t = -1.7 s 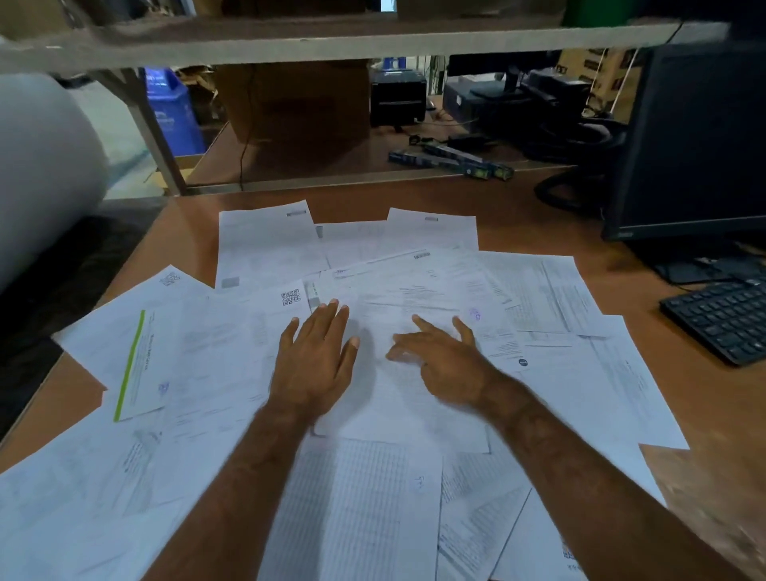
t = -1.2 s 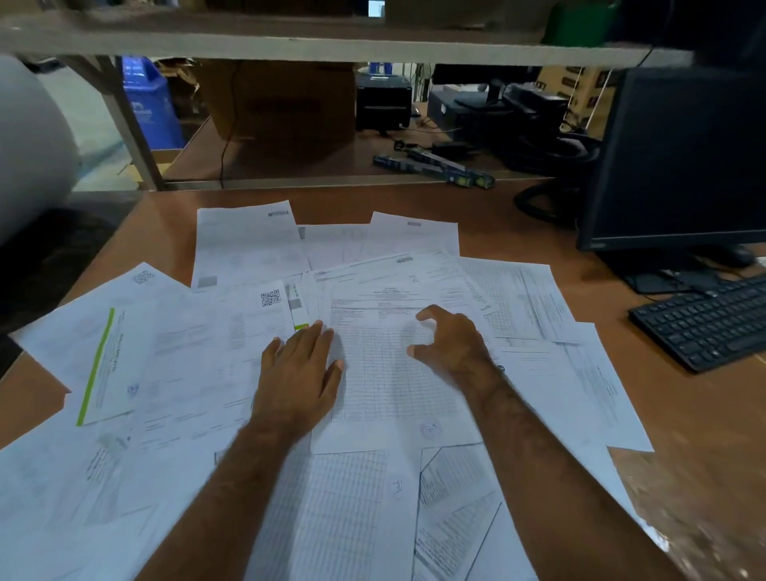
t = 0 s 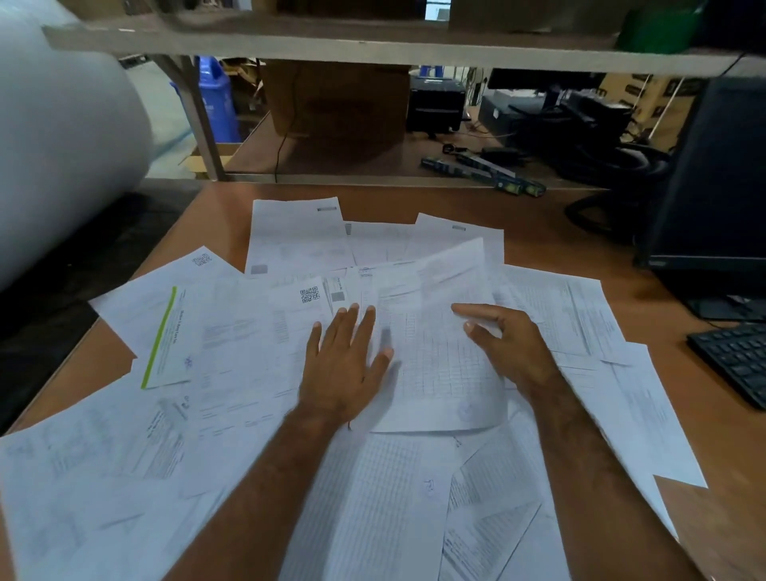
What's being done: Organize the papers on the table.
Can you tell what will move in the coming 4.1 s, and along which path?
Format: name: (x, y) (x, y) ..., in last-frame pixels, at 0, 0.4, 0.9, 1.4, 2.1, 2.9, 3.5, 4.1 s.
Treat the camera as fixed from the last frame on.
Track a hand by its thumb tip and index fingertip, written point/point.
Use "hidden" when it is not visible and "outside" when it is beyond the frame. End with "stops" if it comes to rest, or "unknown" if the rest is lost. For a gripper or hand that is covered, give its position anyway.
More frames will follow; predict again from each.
table sheet with round purple stamp: (429, 341) (406, 341) (297, 333) (187, 346) (214, 339) (221, 327) (300, 339) (294, 340)
invoice with two purple stamps and large QR code: (493, 347) (493, 347) (493, 347) (493, 347) (493, 347) (478, 326) (441, 359) (457, 387)
invoice with corner QR code and barcode: (254, 371) (254, 371) (271, 375) (285, 378) (312, 351) (369, 389) (377, 468) (475, 495)
left hand: (388, 349)/(372, 309) (368, 342)/(372, 289) (255, 354)/(261, 313) (136, 382)/(142, 334) (165, 372)/(175, 332) (173, 358)/(181, 317) (257, 361)/(269, 323) (252, 361)/(262, 323)
right hand: (465, 325)/(456, 304) (439, 344)/(444, 283) (334, 348)/(335, 290) (308, 363)/(358, 316) (309, 364)/(351, 300) (385, 346)/(412, 312) (441, 388)/(443, 345) (485, 385)/(439, 357)

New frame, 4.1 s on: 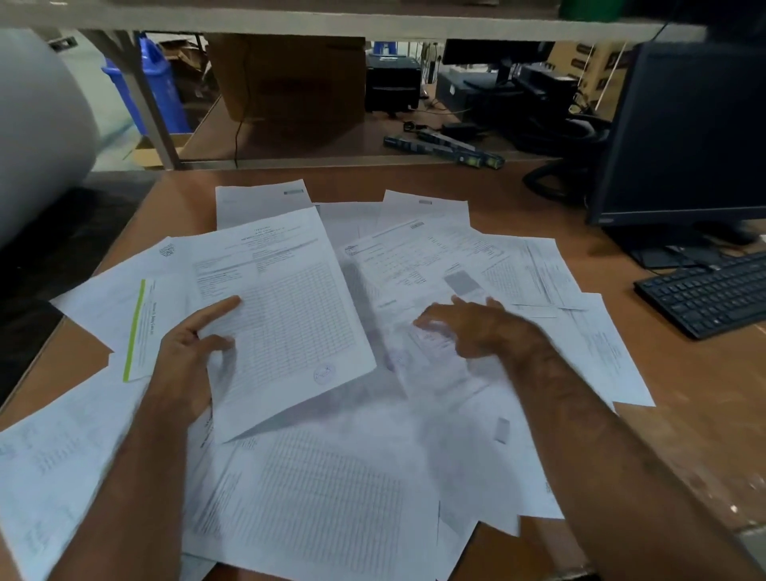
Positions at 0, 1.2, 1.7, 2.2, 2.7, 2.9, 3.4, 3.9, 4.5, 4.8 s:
table sheet with round purple stamp: (275, 317) (277, 319) (282, 340) (243, 365) (225, 394) (264, 431) (341, 420) (262, 420) (247, 423) (241, 424)
invoice with two purple stamps and large QR code: (437, 347) (423, 299) (406, 197) (322, 324) (293, 315) (287, 323) (282, 330) (275, 315) stops
invoice with corner QR code and barcode: (461, 437) (419, 402) (419, 402) (419, 402) (419, 402) (419, 402) (419, 402) (421, 396) (441, 383) (438, 373)
left hand: (236, 341)/(242, 304) (237, 342)/(242, 306) (243, 335)/(246, 307) (246, 326)/(238, 288) (215, 307)/(234, 287) (243, 336)/(235, 285) (235, 333)/(242, 299) (232, 345)/(248, 307) (231, 349)/(249, 311) (229, 350)/(246, 311)
right hand: (462, 342)/(417, 322) (443, 295)/(447, 261) (433, 210)/(452, 151) (369, 327)/(366, 259) (337, 335)/(345, 258) (328, 344)/(333, 267) (312, 320)/(303, 287) (385, 367)/(410, 315) (392, 364)/(399, 318) (404, 332)/(418, 300)

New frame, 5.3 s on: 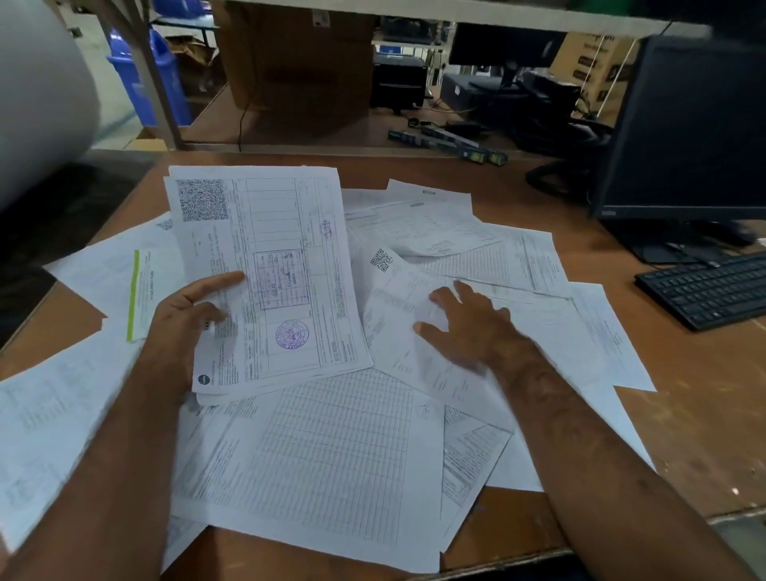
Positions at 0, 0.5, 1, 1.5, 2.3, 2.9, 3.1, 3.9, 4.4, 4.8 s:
invoice with two purple stamps and large QR code: (273, 280) (273, 280) (275, 281) (260, 291) (198, 222) (196, 217) (191, 217) (182, 217) stops
invoice with corner QR code and barcode: (437, 341) (415, 364) (419, 289) (359, 193) (275, 284) (280, 284) (282, 286) (273, 284) stops
printed shipping form with small barcode: (413, 231) (413, 231) (413, 231) (413, 231) (413, 231) (420, 250) (425, 252) (438, 265) (453, 312) (444, 319)
right hand: (416, 325)/(434, 301) (438, 321)/(438, 278) (451, 263)/(446, 235) (435, 207)/(436, 162) (351, 253)/(368, 230) (391, 283)/(405, 272) (399, 281)/(419, 256) (430, 286)/(426, 289) (410, 330)/(410, 292) (448, 313)/(453, 287)

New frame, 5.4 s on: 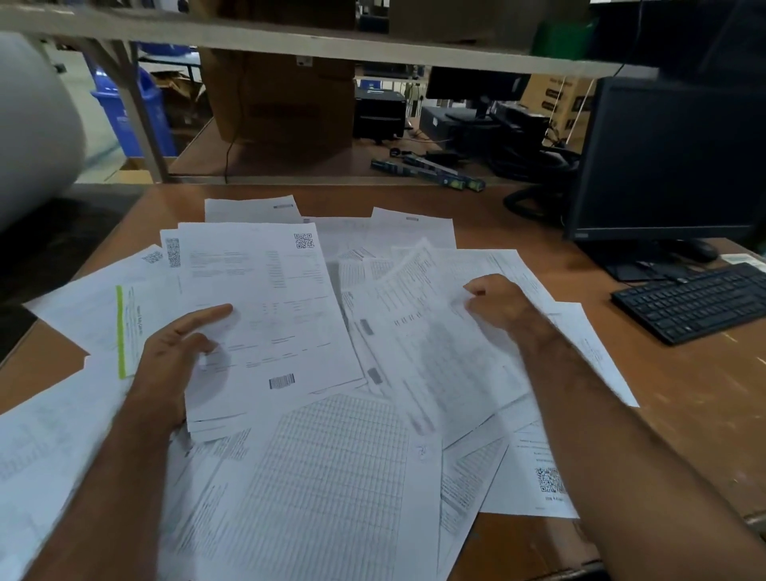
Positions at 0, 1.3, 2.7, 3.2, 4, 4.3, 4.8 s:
printed shipping form with small barcode: (440, 341) (423, 347) (287, 331) (292, 319) (280, 296) (251, 277) (200, 282)
sheet with dense printed table: (335, 485) (335, 485) (335, 485) (335, 485) (335, 485) (335, 485) (378, 408)
left hand: (212, 350)/(234, 314) (214, 346)/(232, 310) (233, 348)/(248, 297) (256, 348)/(265, 306) (255, 347)/(259, 306) (225, 331)/(226, 285) (184, 340)/(176, 296)
right hand: (472, 304)/(464, 295) (428, 324)/(441, 299) (332, 311)/(341, 272) (333, 329)/(330, 286) (333, 320)/(315, 303) (318, 350)/(329, 283) (363, 380)/(384, 314)

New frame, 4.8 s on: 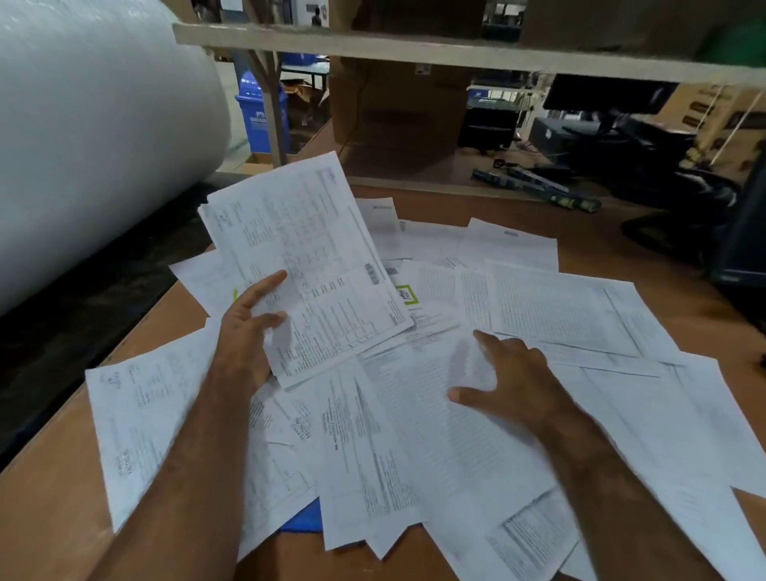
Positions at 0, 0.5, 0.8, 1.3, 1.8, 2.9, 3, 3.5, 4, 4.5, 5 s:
printed shipping form with small barcode: (309, 270) (319, 279) (373, 301) (379, 315) (347, 319) hidden hidden hidden hidden hidden hidden
sheet with dense printed table: (455, 425) (504, 334) (559, 279) (492, 266) (442, 308) (404, 327) (400, 319) (366, 301) (358, 301) (303, 272) (346, 300)
certificate with gray QR code: (371, 443) (371, 443) (371, 443) (371, 443) (371, 443) (371, 443) (371, 443) (371, 443) (371, 443) (432, 410) (461, 395)
sheet with long printed list: (569, 311) (569, 311) (569, 311) (569, 311) (569, 311) (569, 311) (569, 311) (551, 305) (532, 329) (532, 318) (545, 340)
left hand: (287, 319)/(288, 279) (295, 322)/(295, 282) (330, 326)/(339, 284) (346, 338)/(353, 298) (346, 341)/(342, 274) (356, 332)/(366, 298) (351, 338)/(363, 303) (328, 330)/(340, 298) (321, 331)/(329, 296) (284, 325)/(279, 280) (308, 332)/(317, 292)
right hand: (445, 393)/(475, 330) (559, 301)/(548, 284) (607, 250)/(633, 216) (472, 264)/(482, 213) (477, 314)/(480, 274) (434, 320)/(436, 284) (437, 322)/(438, 286) (510, 309)/(515, 337) (511, 349)/(508, 335) (478, 372)/(486, 316) (488, 357)/(506, 327)

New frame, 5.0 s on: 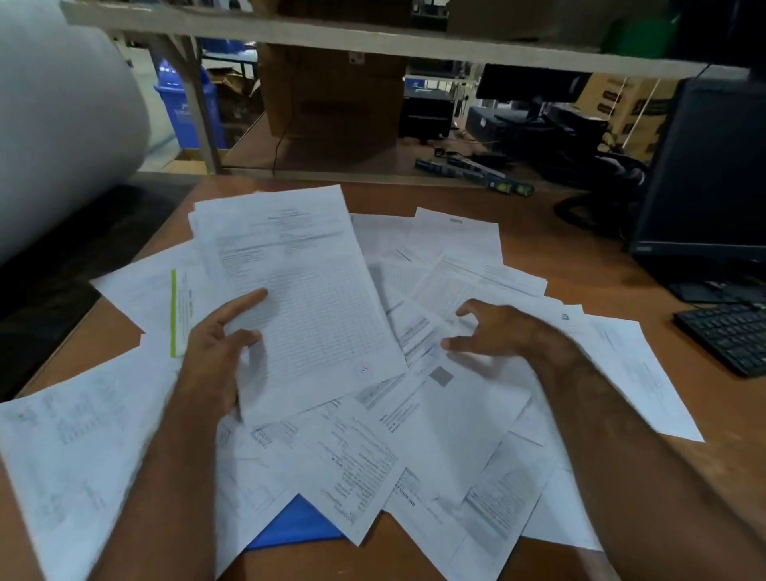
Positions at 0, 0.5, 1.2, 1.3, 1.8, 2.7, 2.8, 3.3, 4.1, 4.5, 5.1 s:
sheet with dense printed table: (293, 302) (290, 298) (317, 315) (317, 314) (260, 338) hidden hidden hidden hidden hidden hidden
certificate with gray QR code: (419, 383) (436, 277) (457, 225) (463, 216) (345, 308) (304, 317) (303, 316) (297, 312) (326, 327) (322, 323) (304, 326)
left hand: (257, 339)/(262, 296) (255, 338)/(259, 296) (271, 339)/(278, 301) (271, 339)/(278, 298) (268, 331)/(270, 287) (290, 343)/(296, 305) (293, 338)/(294, 298) (290, 309)/(275, 267) (294, 328)/(289, 283) (288, 321)/(289, 283) (304, 338)/(309, 297)
right hand: (441, 344)/(456, 313) (485, 267)/(481, 243) (500, 254)/(518, 227) (494, 257)/(513, 223) (389, 326)/(408, 267) (373, 308)/(370, 296) (373, 307)/(373, 289) (382, 295)/(386, 276) (400, 293)/(395, 292) (388, 283)/(377, 286) (385, 281)/(401, 260)

